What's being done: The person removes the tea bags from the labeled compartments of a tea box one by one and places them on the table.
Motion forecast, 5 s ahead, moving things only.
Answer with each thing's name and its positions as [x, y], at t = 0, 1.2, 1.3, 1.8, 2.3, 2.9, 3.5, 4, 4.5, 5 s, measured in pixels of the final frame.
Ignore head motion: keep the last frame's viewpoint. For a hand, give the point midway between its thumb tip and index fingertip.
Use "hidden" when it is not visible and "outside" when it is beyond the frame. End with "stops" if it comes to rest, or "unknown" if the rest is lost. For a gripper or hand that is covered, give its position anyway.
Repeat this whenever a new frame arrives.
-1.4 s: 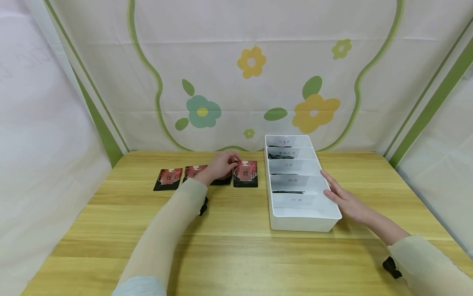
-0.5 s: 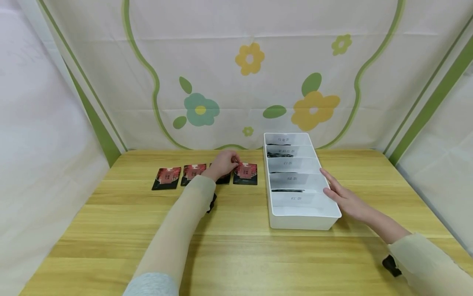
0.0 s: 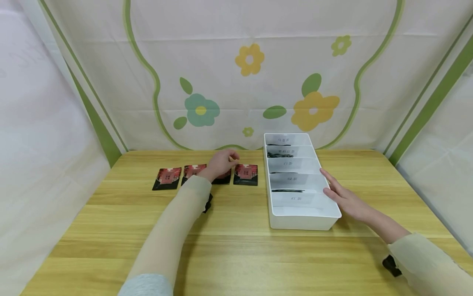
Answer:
green and black tea bag: hidden hidden hidden hidden [289, 192] [290, 190] [289, 190] [286, 183] [271, 177] [232, 183]
left hand: [238, 162] [265, 182] [270, 185] [286, 196] [285, 194] [283, 191] [283, 190] [275, 177] [256, 169] [222, 174]

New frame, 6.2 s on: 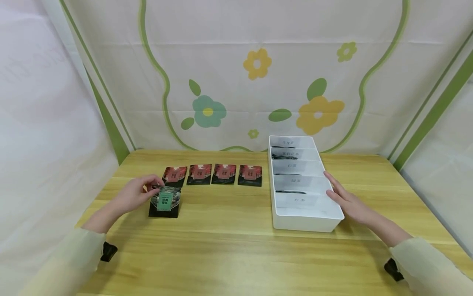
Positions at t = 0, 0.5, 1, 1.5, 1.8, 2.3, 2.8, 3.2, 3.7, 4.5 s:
left hand: [159, 190] [163, 195] [160, 195] [158, 195] [159, 190] [192, 178] [244, 175] [275, 183] [288, 192] [287, 190]

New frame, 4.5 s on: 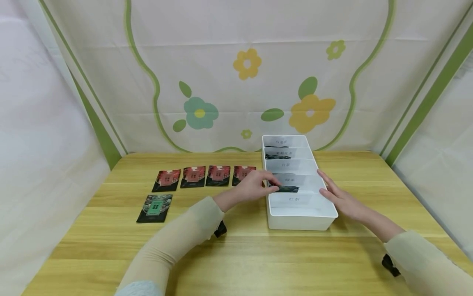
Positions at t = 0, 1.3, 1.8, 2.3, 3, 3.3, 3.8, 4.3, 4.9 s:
green and black tea bag: [286, 189] [248, 175] [219, 183] [195, 189] [184, 207] [185, 207] [185, 203] [185, 201] [186, 199]
left hand: [281, 190] [245, 167] [216, 175] [192, 181] [184, 196] [185, 195] [187, 194] [186, 194] [185, 190]

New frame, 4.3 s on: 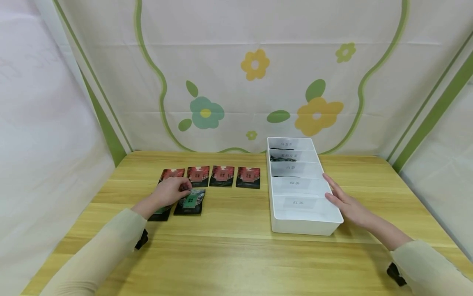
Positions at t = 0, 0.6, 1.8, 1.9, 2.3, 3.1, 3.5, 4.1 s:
left hand: [189, 194] [189, 190] [247, 168] [253, 168] [271, 171] [283, 178] [283, 176] [284, 173]

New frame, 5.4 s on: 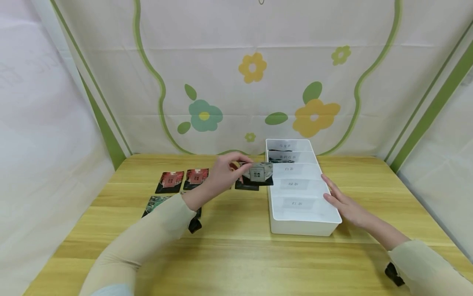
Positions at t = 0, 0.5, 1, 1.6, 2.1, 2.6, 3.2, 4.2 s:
white and black tea bag: [258, 173] [229, 190] [217, 201] [219, 204] [219, 205] stops
left hand: [252, 165] [226, 180] [214, 190] [217, 194] [218, 195] [218, 195] [230, 182] [268, 154]

